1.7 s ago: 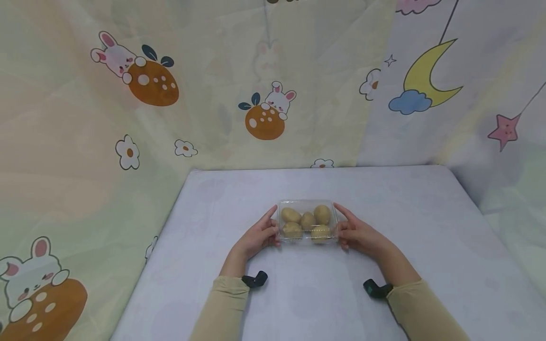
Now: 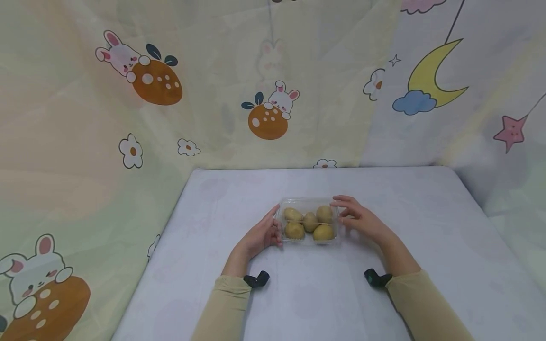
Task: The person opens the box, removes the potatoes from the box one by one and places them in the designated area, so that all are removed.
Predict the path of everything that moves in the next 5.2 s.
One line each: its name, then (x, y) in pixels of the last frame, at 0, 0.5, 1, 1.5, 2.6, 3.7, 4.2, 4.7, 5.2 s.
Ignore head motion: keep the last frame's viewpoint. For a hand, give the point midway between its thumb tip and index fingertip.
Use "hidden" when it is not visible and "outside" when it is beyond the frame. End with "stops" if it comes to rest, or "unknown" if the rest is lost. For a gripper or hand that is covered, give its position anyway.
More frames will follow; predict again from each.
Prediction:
right hand: (337, 213) (337, 203) (336, 192) (335, 182) (336, 181) (333, 188) (334, 190) (338, 186) (322, 209)

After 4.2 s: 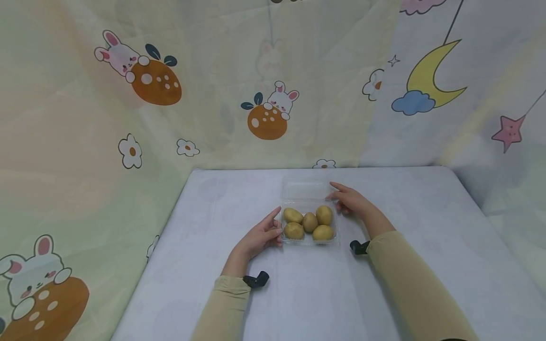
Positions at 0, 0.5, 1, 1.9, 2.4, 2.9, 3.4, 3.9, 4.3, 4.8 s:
right hand: (333, 190) (338, 186) (321, 209) (326, 215) (327, 217) (327, 218) (326, 218) (325, 218) (324, 219) (327, 213)

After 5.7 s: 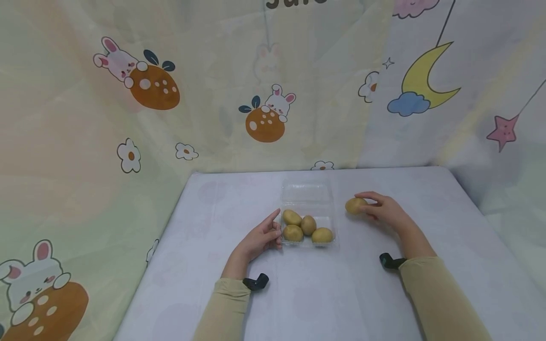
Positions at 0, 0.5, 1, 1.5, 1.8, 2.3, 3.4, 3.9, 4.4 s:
right hand: (360, 203) (360, 203) (359, 204) (359, 206) (358, 206) (359, 206) (360, 205) (354, 201) (334, 211)

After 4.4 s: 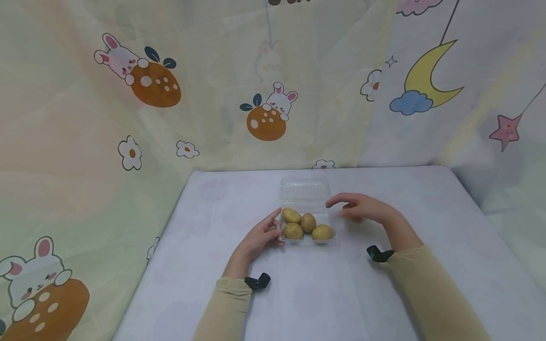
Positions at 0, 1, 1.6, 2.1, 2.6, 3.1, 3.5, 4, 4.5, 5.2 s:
small yellow potato: (322, 232) (322, 232) (321, 232) (322, 232) (322, 230) (323, 227) (326, 221) (334, 217) (349, 209) (375, 202)
right hand: (335, 210) (325, 229) (326, 232) (326, 233) (325, 229) (325, 226) (327, 220) (335, 215) (353, 208) (380, 199)

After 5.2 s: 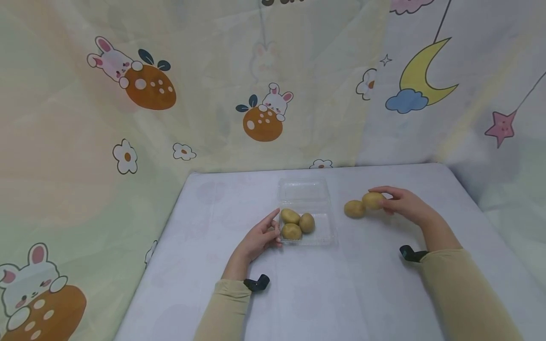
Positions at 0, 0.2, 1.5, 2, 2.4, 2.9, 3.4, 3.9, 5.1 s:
right hand: (377, 198) (381, 199) (378, 207) (378, 209) (378, 210) (378, 207) (365, 195) (325, 208) (311, 219)

